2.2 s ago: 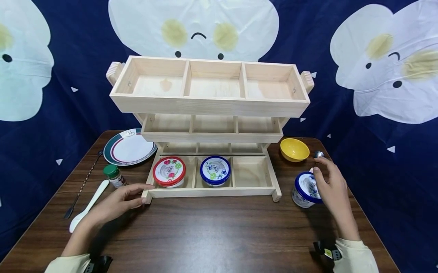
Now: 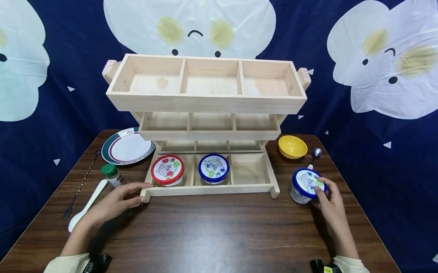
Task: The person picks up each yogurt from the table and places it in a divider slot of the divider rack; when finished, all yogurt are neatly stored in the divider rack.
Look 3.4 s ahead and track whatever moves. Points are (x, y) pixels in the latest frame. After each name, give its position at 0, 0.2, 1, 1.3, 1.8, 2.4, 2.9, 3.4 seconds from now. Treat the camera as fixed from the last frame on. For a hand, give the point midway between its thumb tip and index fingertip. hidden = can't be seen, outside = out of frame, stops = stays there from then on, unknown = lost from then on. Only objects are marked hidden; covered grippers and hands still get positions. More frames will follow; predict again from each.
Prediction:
yogurt cup with blue lid: (307, 186) (308, 186) (304, 173) (299, 168) (285, 165) (263, 162) (251, 163) (246, 166)
right hand: (313, 183) (313, 183) (311, 169) (305, 165) (290, 161) (269, 157) (255, 158) (247, 161)

